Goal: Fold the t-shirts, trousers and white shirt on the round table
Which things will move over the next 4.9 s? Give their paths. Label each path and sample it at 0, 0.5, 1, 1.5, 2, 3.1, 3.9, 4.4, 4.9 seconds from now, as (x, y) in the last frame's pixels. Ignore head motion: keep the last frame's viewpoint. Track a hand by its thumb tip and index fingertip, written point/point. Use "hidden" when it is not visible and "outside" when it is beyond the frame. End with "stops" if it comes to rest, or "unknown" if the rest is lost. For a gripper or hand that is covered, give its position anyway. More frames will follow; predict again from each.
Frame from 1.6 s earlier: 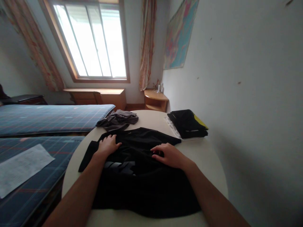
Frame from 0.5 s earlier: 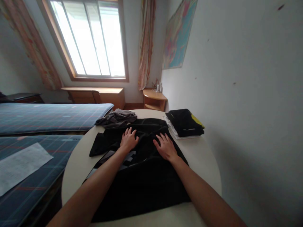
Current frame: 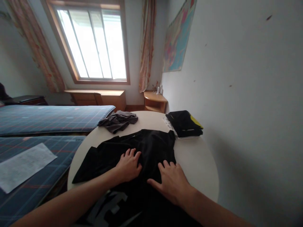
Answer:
black Nike t-shirt: (141, 186) (134, 180) (134, 177) (133, 180) stops
left hand: (140, 163)/(141, 152) (135, 141)/(133, 140) (133, 138)/(129, 134) (140, 146)/(137, 139) (140, 146)/(138, 139) (143, 146)/(142, 138) (143, 147)/(141, 139) unknown
right hand: (148, 177)/(158, 167) (139, 158)/(142, 147) (153, 143)/(149, 141) (161, 142)/(162, 142) (167, 135)/(170, 129) (154, 144)/(155, 137) (166, 143)/(169, 138) (167, 142)/(167, 133) (153, 151)/(150, 138)

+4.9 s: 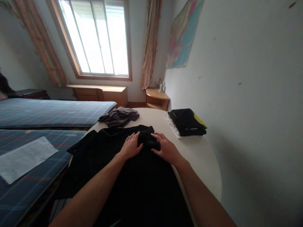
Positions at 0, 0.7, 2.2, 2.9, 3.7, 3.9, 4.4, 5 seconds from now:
black Nike t-shirt: (133, 178) (132, 178) (132, 174) (132, 175) (128, 175) (127, 175) (130, 175) (147, 173)
left hand: (142, 144)/(140, 133) (143, 138)/(143, 139) (145, 145)/(146, 138) (144, 140)/(146, 136) (137, 134)/(137, 133) (132, 137)/(133, 134) (137, 138)/(137, 134) (144, 138)/(142, 131)
right hand: (154, 149)/(151, 136) (154, 148)/(153, 143) (158, 145)/(164, 149) (152, 147)/(152, 140) (138, 153)/(134, 147) (139, 156)/(133, 149) (141, 160)/(138, 148) (162, 150)/(159, 145)

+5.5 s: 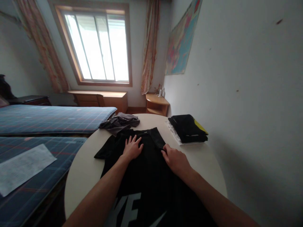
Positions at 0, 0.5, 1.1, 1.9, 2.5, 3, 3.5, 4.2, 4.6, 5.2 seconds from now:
black Nike t-shirt: (147, 182) (146, 182) (146, 179) (140, 178) (143, 180) (147, 184) stops
left hand: (143, 145)/(141, 138) (142, 145)/(144, 138) (143, 146)/(146, 142) (136, 142)/(135, 138) (149, 152)/(149, 144) (146, 149)/(146, 142) (144, 148)/(143, 141) (113, 144)/(109, 139) (112, 135)/(112, 130) (128, 141)/(128, 139)
right hand: (163, 152)/(164, 152) (154, 155)/(154, 154) (160, 165)/(159, 157) (168, 212)/(165, 212) (168, 172)/(172, 167) (154, 155)/(156, 146) (150, 149)/(155, 142) (157, 153)/(161, 144) (156, 152)/(160, 143) unknown

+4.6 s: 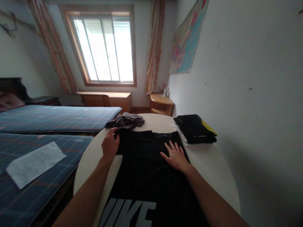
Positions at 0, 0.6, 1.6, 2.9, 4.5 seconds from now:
left hand: (118, 134)/(118, 129) (133, 140)/(133, 139) (133, 145)/(132, 147) (131, 150)/(127, 151) (141, 155)/(142, 154)

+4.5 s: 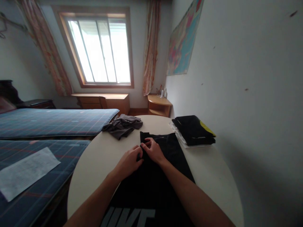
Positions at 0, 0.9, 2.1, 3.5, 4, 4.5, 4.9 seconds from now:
black Nike t-shirt: (154, 189) (162, 188) (157, 172) (155, 159) (158, 160) stops
left hand: (140, 160)/(140, 159) (153, 162)/(157, 158) (145, 155)/(145, 149) (134, 150)/(134, 143) (148, 163)/(150, 155) (148, 167)/(155, 166) (147, 169)/(154, 170)

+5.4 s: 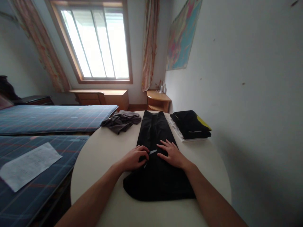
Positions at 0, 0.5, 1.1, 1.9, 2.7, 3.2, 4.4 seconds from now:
black Nike t-shirt: (156, 151) (157, 152) (157, 152) (157, 150) (156, 150) (153, 145) (155, 140)
left hand: (145, 161)/(149, 161) (149, 157)/(151, 158) (143, 152)/(145, 145) (139, 149)/(143, 144) (147, 157)/(150, 148) (147, 155)/(149, 145) (152, 164)/(152, 162)
right hand: (158, 154)/(157, 145) (158, 155)/(154, 147) (159, 154)/(156, 155) (152, 191)/(147, 184) (156, 182)/(155, 171) (156, 180)/(154, 170) (166, 167)/(163, 166)

